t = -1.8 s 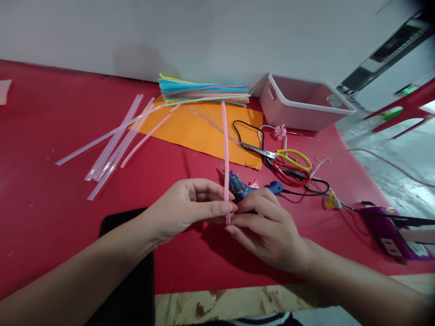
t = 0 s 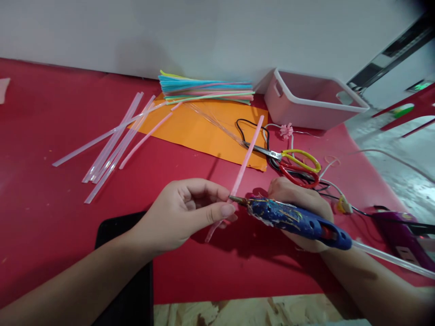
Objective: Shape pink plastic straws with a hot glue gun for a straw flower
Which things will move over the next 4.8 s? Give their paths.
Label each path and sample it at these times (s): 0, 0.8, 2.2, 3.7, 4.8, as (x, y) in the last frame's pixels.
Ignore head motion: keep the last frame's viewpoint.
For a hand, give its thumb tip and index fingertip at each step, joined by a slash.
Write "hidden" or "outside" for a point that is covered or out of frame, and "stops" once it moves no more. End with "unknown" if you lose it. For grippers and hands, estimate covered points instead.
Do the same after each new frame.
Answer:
pink plastic straw: (235, 188) (237, 186) (242, 184) (244, 185) (246, 185)
blue hot glue gun: (294, 220) (296, 219) (299, 217) (302, 217) (304, 216)
left hand: (241, 208)/(230, 205) (242, 207)/(229, 205) (242, 213)/(233, 202) (245, 223)/(242, 199) (243, 223)/(240, 199)
right hand: (274, 221)/(268, 214) (272, 216)/(271, 213) (274, 214)/(273, 211) (273, 212)/(275, 210) (274, 208)/(279, 210)

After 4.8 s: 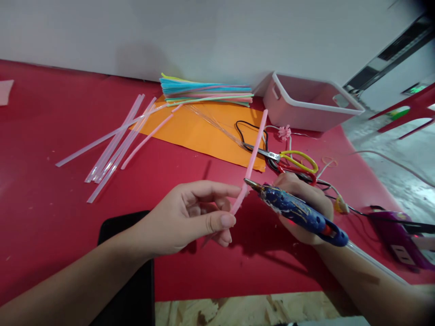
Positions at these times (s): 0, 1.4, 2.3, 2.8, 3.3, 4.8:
pink plastic straw: (245, 184) (245, 186) (227, 190) (245, 211) (250, 217) (243, 220)
blue hot glue gun: (300, 214) (299, 210) (252, 212) stops
left hand: (242, 221)/(239, 198) (242, 220)/(242, 199) (235, 200)/(232, 192) (236, 217)/(242, 217) (236, 202)/(239, 221) (241, 225)/(235, 239)
right hand: (272, 207)/(277, 209) (272, 202)/(277, 204) (278, 207)/(255, 198) (267, 201)/(256, 198) (265, 208)/(250, 209) (263, 210)/(255, 211)

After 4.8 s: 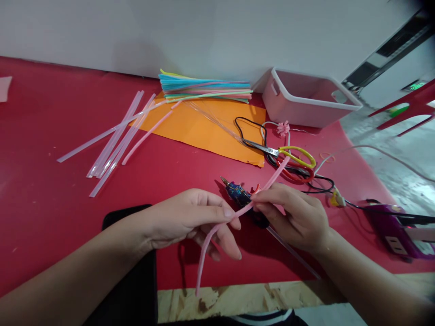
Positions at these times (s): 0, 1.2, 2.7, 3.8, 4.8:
pink plastic straw: (242, 211) (217, 171) (233, 186) stops
blue hot glue gun: (246, 200) (252, 200) (286, 218) stops
left hand: (240, 216)/(234, 229) (228, 180)/(213, 191) (236, 204)/(223, 209) stops
right hand: (261, 202)/(253, 203) (275, 204)/(254, 191) (266, 218)/(265, 212) (267, 217)/(266, 212) (268, 217)/(267, 210)

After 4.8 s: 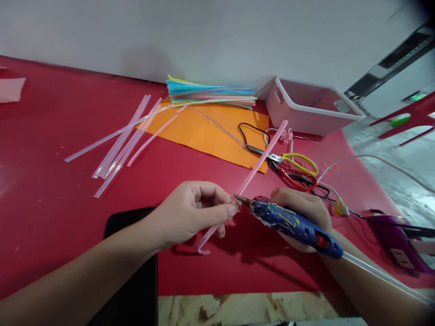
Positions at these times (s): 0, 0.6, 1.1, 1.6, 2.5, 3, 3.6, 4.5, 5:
blue hot glue gun: (292, 225) (293, 224) (293, 223) (294, 222) (306, 227) (294, 226) (294, 225) stops
right hand: (272, 224)/(271, 217) (271, 223)/(272, 216) (271, 221)/(273, 216) (270, 219)/(273, 214) (277, 219)/(281, 219) (273, 224)/(272, 219) (273, 220)/(272, 216) stops

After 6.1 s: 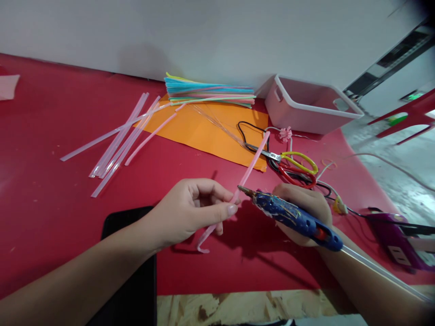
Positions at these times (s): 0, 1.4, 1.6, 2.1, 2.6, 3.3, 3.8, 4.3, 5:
pink plastic straw: (238, 190) (242, 188) (242, 188) (243, 188) (243, 187) (234, 186) (220, 186) (224, 179) (224, 183)
blue hot glue gun: (294, 218) (299, 217) (300, 217) (301, 213) (302, 210) (314, 212) (323, 214) (307, 222) (297, 220)
left hand: (241, 211)/(231, 206) (239, 217)/(238, 200) (240, 216)/(239, 200) (238, 218)/(239, 200) (238, 220)/(238, 201) (238, 198)/(234, 192) (231, 183)/(228, 189) (235, 183)/(229, 188) (228, 189)/(232, 181)
right hand: (272, 215)/(274, 212) (276, 210)/(276, 209) (277, 210)/(276, 210) (279, 205)/(279, 206) (279, 203)/(279, 204) unknown

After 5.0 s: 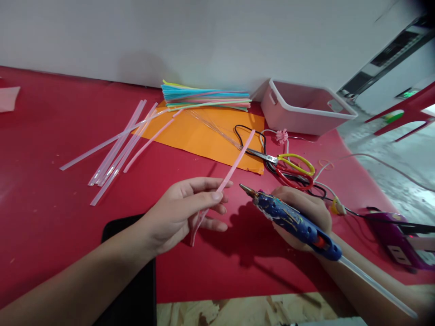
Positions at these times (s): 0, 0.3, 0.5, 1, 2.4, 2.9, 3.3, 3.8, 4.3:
pink plastic straw: (221, 188) (230, 187) (232, 191) (233, 192) (235, 192) (235, 192) (237, 192) (238, 192) (232, 195)
blue hot glue gun: (294, 223) (290, 222) (283, 222) (283, 221) (290, 218) (308, 215) (292, 218) (294, 214) (297, 215)
left hand: (224, 195)/(228, 186) (233, 203)/(232, 193) (235, 208)/(233, 197) (239, 213)/(232, 200) (240, 218)/(236, 199) (240, 217)/(236, 196) (239, 217)/(238, 196) (240, 219)/(238, 198) (237, 213)/(233, 194)
right hand: (270, 217)/(269, 212) (269, 217)/(266, 211) (265, 220)/(263, 213) (264, 219)/(264, 213) (270, 215)/(270, 212) (276, 206)/(281, 208) (272, 216)/(271, 212) (274, 209)/(274, 209) (275, 208)/(276, 209)

